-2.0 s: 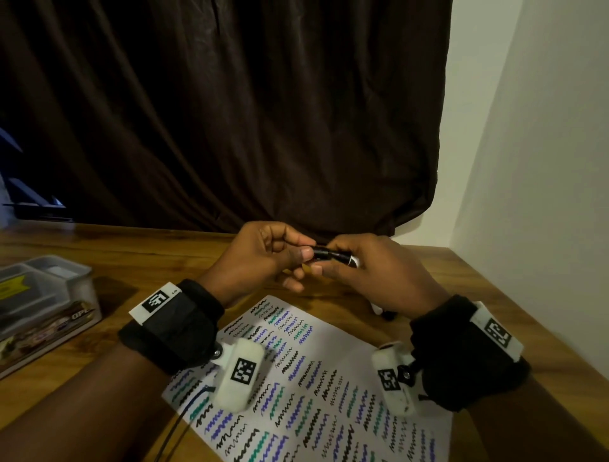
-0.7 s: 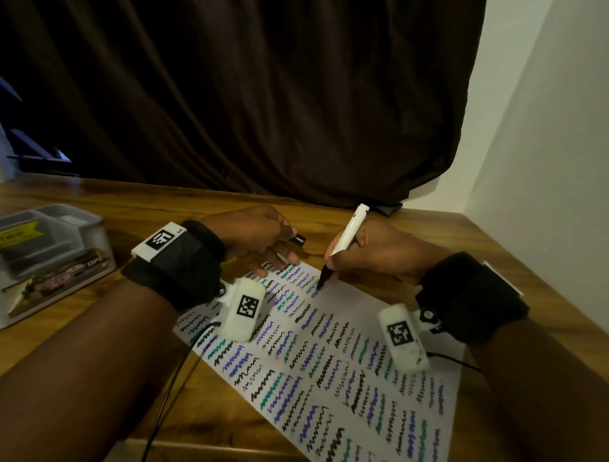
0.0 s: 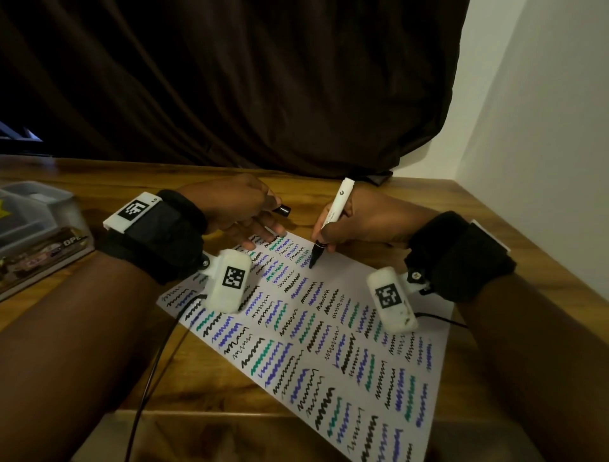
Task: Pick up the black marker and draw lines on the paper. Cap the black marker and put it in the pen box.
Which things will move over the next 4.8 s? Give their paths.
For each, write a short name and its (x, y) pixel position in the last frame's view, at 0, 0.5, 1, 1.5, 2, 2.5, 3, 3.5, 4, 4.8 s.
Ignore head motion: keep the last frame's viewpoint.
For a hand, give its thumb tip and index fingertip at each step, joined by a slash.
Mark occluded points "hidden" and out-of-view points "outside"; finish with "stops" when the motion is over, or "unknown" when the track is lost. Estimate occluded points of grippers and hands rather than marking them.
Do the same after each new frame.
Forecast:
white marker with black tip: (334, 217) (333, 218) (335, 217) (337, 215) (338, 213) (341, 211) (342, 210) (350, 195) (364, 150) (337, 170)
black cap of white marker: (283, 211) (284, 211) (285, 211) (284, 211) (285, 211) (285, 212) (285, 213) (284, 212) (290, 173) (296, 170)
left hand: (279, 200)/(283, 215) (281, 200)/(285, 215) (281, 200)/(285, 215) (282, 201)/(285, 215) (282, 202)/(286, 216) (282, 202)/(285, 216) (282, 203)/(286, 216) (282, 202)/(286, 217) (284, 169)/(292, 170) (290, 161)/(310, 168)
right hand: (317, 233)/(315, 237) (316, 235)/(315, 239) (318, 233)/(318, 237) (319, 229)/(320, 232) (323, 226)/(327, 233) (327, 223)/(330, 230) (329, 222)/(332, 226) (330, 206)/(333, 213) (351, 143)/(338, 149) (326, 172)/(326, 166)

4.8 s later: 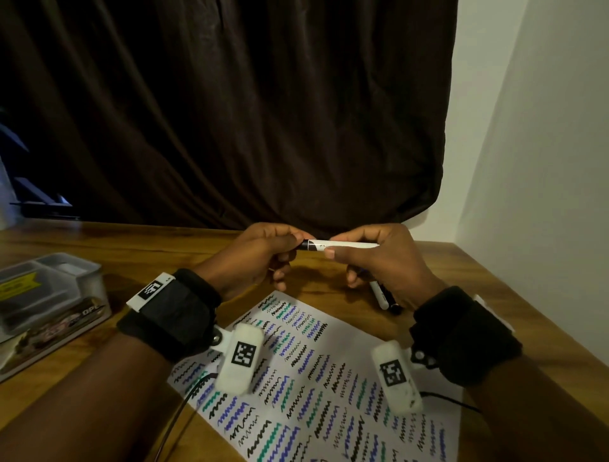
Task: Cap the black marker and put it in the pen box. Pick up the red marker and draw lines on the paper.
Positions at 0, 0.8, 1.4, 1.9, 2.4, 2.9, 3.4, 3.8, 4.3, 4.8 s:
white marker with black tip: (341, 246) (318, 252) (208, 217) outside outside hidden hidden hidden hidden hidden
black cap of white marker: (303, 245) (298, 247) (165, 205) outside outside hidden hidden hidden hidden hidden
blue marker with white and red barrel: (380, 295) (380, 295) (380, 295) (380, 295) (380, 295) (380, 295) (380, 295) (380, 295) (350, 272) (339, 249)
blue marker cap: hidden hidden hidden hidden hidden hidden (365, 268) (365, 268) (329, 262) hidden
left hand: (297, 237)/(316, 242) (294, 234)/(308, 235) (157, 193)/(166, 199) outside outside (111, 193)/(119, 196) (323, 233)/(326, 229) (300, 236)/(304, 234) (300, 230)/(303, 226) (321, 257)/(328, 273)
right hand: (330, 249)/(330, 242) (324, 243)/(316, 261) (317, 273)/(314, 276) (326, 287)/(314, 279) (317, 277)/(315, 284) (312, 280)/(309, 284) (381, 225)/(372, 230) (360, 272)/(375, 274) (346, 279)/(361, 265) (334, 256)/(332, 247)

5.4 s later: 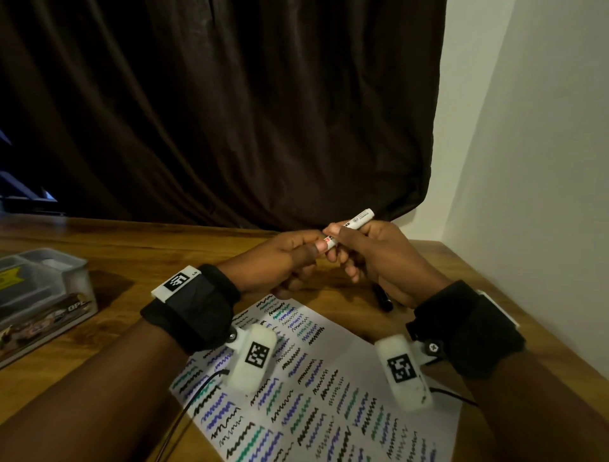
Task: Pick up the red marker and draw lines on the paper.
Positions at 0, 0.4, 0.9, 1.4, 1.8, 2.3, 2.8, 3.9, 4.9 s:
blue marker with white and red barrel: (348, 230) (350, 239) (323, 288) (326, 269) (328, 283) (328, 286) (329, 284) (334, 280) (340, 276)
left hand: (325, 241)/(332, 257) (310, 213)/(319, 243) (302, 223)/(302, 263) (307, 231)/(296, 267) (307, 233)/(294, 271) stops
right hand: (332, 225)/(329, 247) (342, 227)/(338, 249) (314, 277)/(315, 299) (319, 263)/(319, 280) (320, 282)/(317, 295) (321, 287)/(317, 296) (323, 285)/(320, 295) (326, 280)/(326, 293) (330, 277)/(331, 289)

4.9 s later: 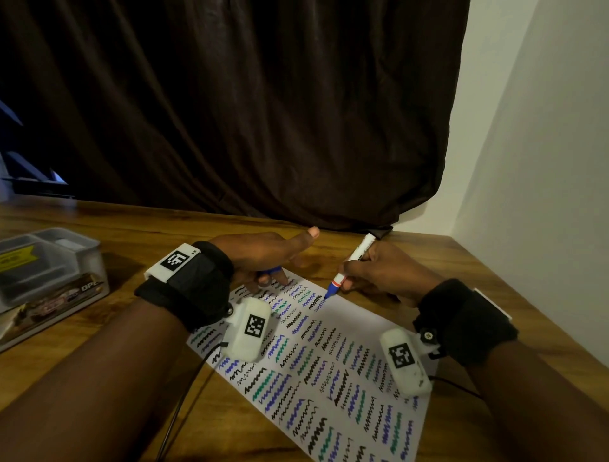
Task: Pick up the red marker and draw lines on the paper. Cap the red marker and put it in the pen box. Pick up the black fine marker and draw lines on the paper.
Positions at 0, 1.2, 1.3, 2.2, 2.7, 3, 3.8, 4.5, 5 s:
blue marker with white and red barrel: (350, 266) (355, 229) (351, 230) (326, 245) (334, 246) (337, 245) (155, 214) (36, 223) (37, 227)
blue marker cap: (269, 271) (308, 240) (314, 239) (305, 235) (310, 234) (309, 229) (112, 174) (24, 204) (28, 210)
left hand: (318, 225)/(302, 262) (309, 252)/(310, 224) (312, 248)/(314, 226) (303, 220)/(319, 232) (310, 219)/(325, 229) (307, 213)/(322, 220) (112, 173)/(118, 169) (21, 198)/(26, 195) (89, 137)/(97, 135)
right hand: (340, 267)/(341, 279) (350, 220)/(338, 224) (347, 222)/(338, 226) (335, 235)/(325, 256) (341, 235)/(322, 258) (342, 228)/(321, 253) (314, 275)/(301, 291) (320, 299)/(299, 299) (309, 287)/(296, 298)

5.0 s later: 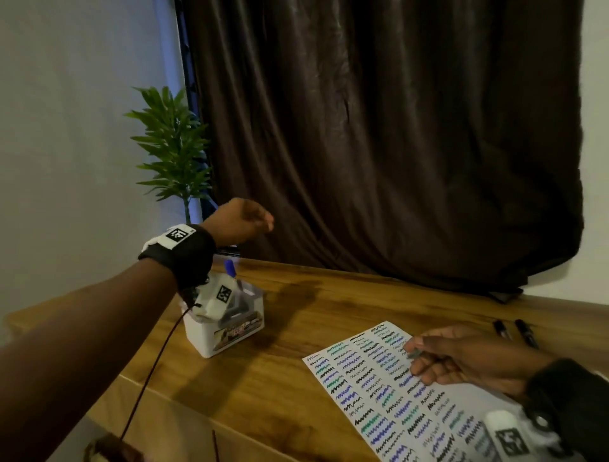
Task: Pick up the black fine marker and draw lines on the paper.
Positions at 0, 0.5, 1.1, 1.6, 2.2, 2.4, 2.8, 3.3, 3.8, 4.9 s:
black fine marker: (501, 331) (508, 340) (515, 349) (438, 309) (452, 315) (454, 317) (467, 308) (488, 290) (462, 315) (457, 340)
black fine marker cap: (499, 326) (498, 326) (497, 327) (417, 307) (432, 314) (432, 316) (426, 311) (411, 323) stops
left hand: (268, 226)/(271, 224) (408, 286)/(412, 283) (403, 289)/(409, 286) (416, 295)/(419, 300) (428, 314)/(434, 317) (428, 316)/(433, 321) (421, 309)/(423, 315) (408, 318)/(406, 327) stops
right hand: (417, 342)/(406, 352) (434, 315)/(424, 324) (491, 327)/(507, 319) (439, 321)/(435, 315) (428, 316)/(437, 326) (429, 315)/(430, 324) (443, 308)/(442, 306) (469, 293)/(453, 282) (448, 313)/(436, 331) (445, 349)/(440, 352)

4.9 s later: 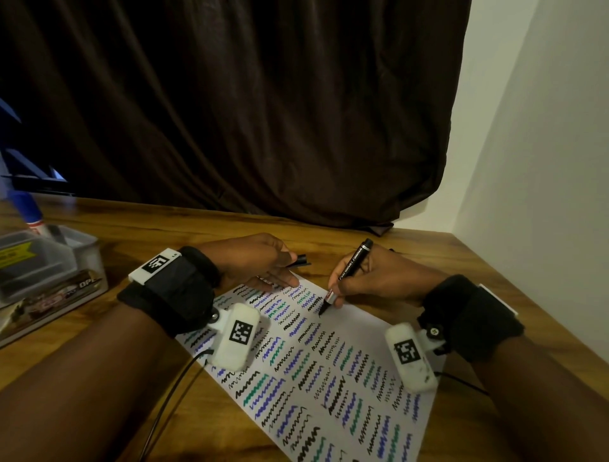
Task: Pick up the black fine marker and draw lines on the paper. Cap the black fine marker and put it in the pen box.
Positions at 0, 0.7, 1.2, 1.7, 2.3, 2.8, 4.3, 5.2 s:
black fine marker: (346, 275) (349, 274) (352, 272) (354, 269) (355, 268) (367, 247) (338, 243) (284, 233)
black fine marker cap: (300, 260) (300, 261) (300, 260) (300, 260) (300, 260) (300, 254) (306, 242) (248, 218)
left hand: (295, 255)/(297, 267) (295, 256)/(296, 267) (295, 255)/(296, 267) (295, 256)/(297, 266) (295, 255)/(296, 266) (295, 248)/(297, 259) (296, 240)/(303, 241) (244, 210)/(248, 213)
right hand: (335, 286)/(329, 290) (338, 284)/(332, 287) (339, 283)/(336, 287) (340, 280)/(337, 285) (341, 278)/(338, 283) (350, 250)/(346, 254) (341, 234)/(339, 248) (320, 263)/(311, 281)

